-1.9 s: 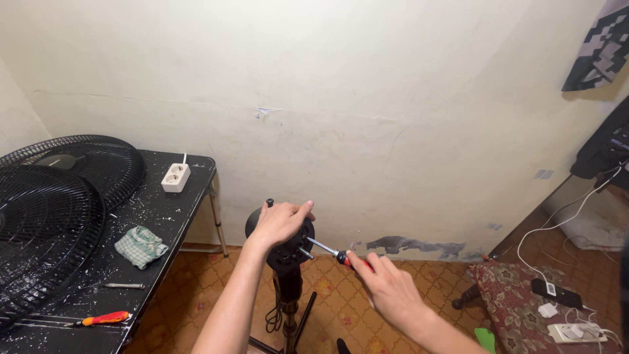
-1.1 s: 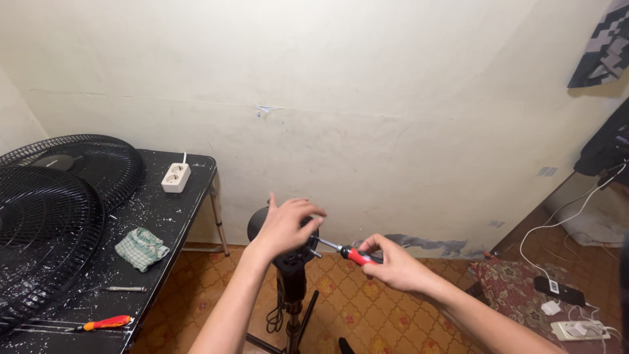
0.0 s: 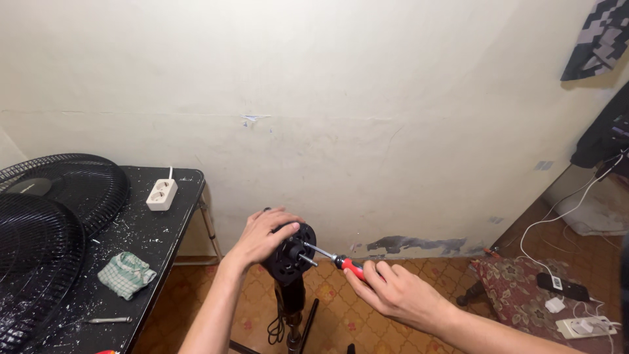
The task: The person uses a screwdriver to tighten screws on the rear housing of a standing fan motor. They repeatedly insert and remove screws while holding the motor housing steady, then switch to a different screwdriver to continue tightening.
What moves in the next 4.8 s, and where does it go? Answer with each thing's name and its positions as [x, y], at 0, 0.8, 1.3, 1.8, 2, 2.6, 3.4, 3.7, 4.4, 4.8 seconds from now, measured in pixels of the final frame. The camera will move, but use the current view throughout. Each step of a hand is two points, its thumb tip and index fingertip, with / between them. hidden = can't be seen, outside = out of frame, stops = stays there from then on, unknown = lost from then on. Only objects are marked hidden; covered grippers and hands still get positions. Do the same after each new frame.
red and black screwdriver: [345, 264] [346, 271] [344, 276] [338, 281] [343, 282] [341, 280] [341, 284] [342, 281] [354, 299] [321, 304]
left hand: [296, 227]/[299, 221] [290, 235]/[297, 233] [290, 238]/[297, 236] [290, 241]/[297, 239] [289, 241]/[297, 239] [288, 241]/[295, 239] [288, 241]/[296, 240] [288, 242]/[295, 239] [288, 234]/[284, 222] [310, 315]/[308, 300]
right hand: [379, 285]/[352, 264] [367, 292]/[363, 269] [368, 295]/[337, 276] [354, 304]/[336, 278] [347, 291]/[334, 266] [370, 308]/[343, 275] [349, 296]/[336, 270] [347, 293]/[339, 273] [364, 321]/[356, 287] [325, 330]/[334, 302]

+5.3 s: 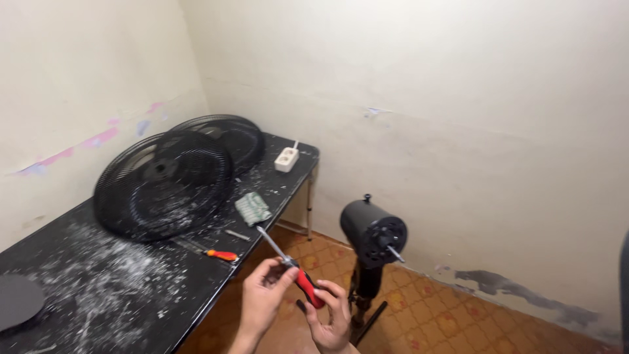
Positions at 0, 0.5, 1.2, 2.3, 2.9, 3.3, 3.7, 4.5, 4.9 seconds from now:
red and black screwdriver: [297, 272] [191, 262] [188, 266] [180, 274] stops
small metal screw: hidden hidden hidden hidden hidden hidden hidden [335, 278] [326, 289]
left hand: [293, 271]/[291, 262] [189, 259]/[183, 249] [189, 267]/[183, 257] outside outside [74, 349]/[77, 343] [217, 267]/[217, 261] [312, 260]/[329, 262] [294, 259]/[333, 244]
right hand: [308, 303]/[319, 289] [210, 283]/[214, 267] [202, 281]/[203, 265] [205, 287]/[205, 264] [200, 292]/[200, 268] [204, 293]/[211, 261] [246, 269]/[244, 257] [341, 284]/[341, 277] [333, 293]/[329, 281]

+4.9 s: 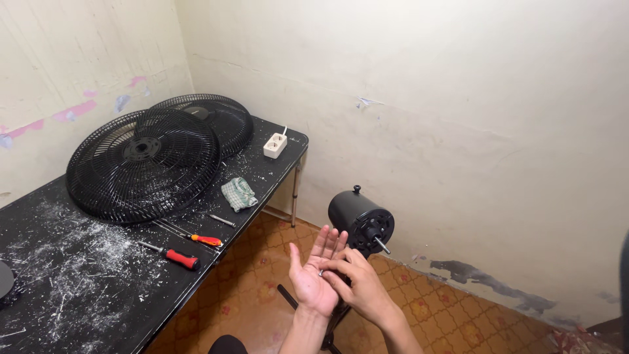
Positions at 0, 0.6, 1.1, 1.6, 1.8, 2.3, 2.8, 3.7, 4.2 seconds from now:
orange and yellow screwdriver: [204, 240] [204, 240] [204, 240] [204, 240] [204, 240] [204, 240] [204, 240] [229, 238] [373, 270]
small metal screw: [320, 272] [314, 257] [314, 259] hidden hidden hidden hidden hidden hidden
left hand: [289, 243]/[328, 229] [280, 231]/[318, 206] [282, 231]/[321, 210] [279, 233]/[317, 214] [287, 231]/[313, 221] [290, 259]/[292, 261] [217, 272]/[222, 269] [184, 265]/[192, 264] [296, 244]/[300, 244]
right hand: [327, 276]/[323, 265] [318, 308]/[331, 277] [333, 286]/[333, 277] [309, 267]/[310, 258] [312, 254]/[313, 247] [294, 259]/[296, 250] [234, 225]/[234, 221] [230, 241]/[232, 235] [370, 275]/[371, 266]

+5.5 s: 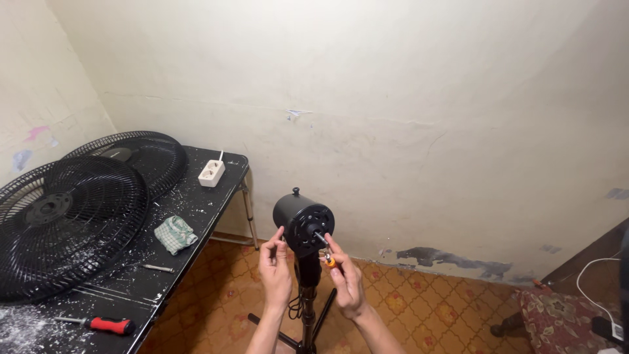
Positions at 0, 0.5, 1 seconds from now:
orange and yellow screwdriver: [332, 264] [339, 260] [342, 237]
left hand: [282, 243]/[285, 243] [282, 236]/[281, 233] [278, 194]/[281, 198]
right hand: [335, 268]/[328, 258] [343, 264]/[329, 255] [318, 239]/[337, 215]

